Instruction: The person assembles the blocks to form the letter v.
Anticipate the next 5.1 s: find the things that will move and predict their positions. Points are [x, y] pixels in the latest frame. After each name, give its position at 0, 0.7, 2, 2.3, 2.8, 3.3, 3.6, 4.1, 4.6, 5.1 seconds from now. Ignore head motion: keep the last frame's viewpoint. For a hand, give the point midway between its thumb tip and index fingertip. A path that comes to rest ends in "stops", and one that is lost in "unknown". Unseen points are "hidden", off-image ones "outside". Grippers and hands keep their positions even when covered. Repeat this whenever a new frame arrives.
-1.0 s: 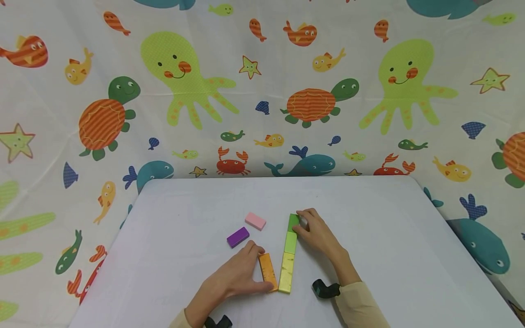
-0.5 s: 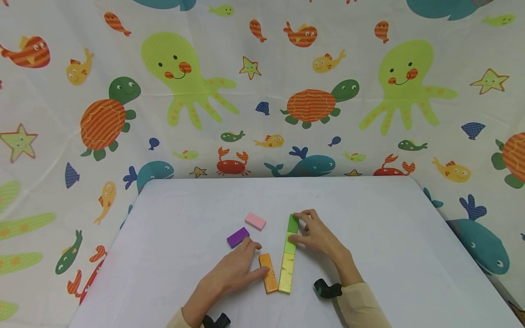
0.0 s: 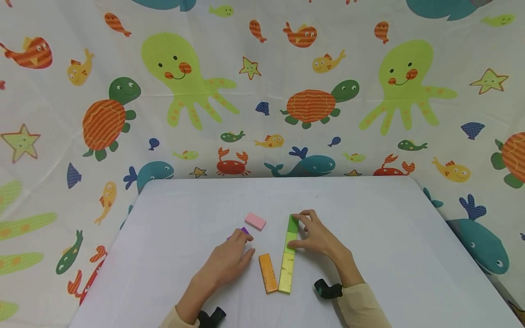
purple block: [243, 231] [239, 237] [242, 242] [245, 242] [248, 243] [248, 244] [248, 244] [250, 243] [255, 243] [260, 244]
left hand: [248, 247] [235, 236] [235, 241] [238, 242] [241, 242] [241, 242] [242, 242] [243, 241] [248, 241] [253, 243]
right hand: [285, 231] [286, 236] [287, 242] stops

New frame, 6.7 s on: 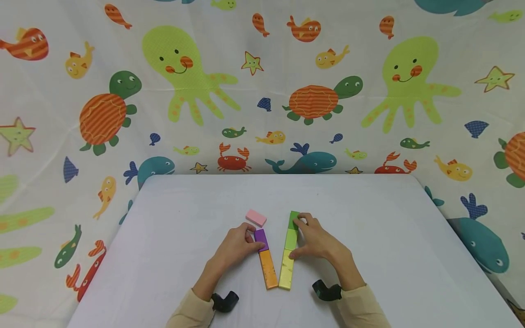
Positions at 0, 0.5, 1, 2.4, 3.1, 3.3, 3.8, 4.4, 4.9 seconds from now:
left hand: [255, 240] [255, 239] [250, 228] [247, 218] stops

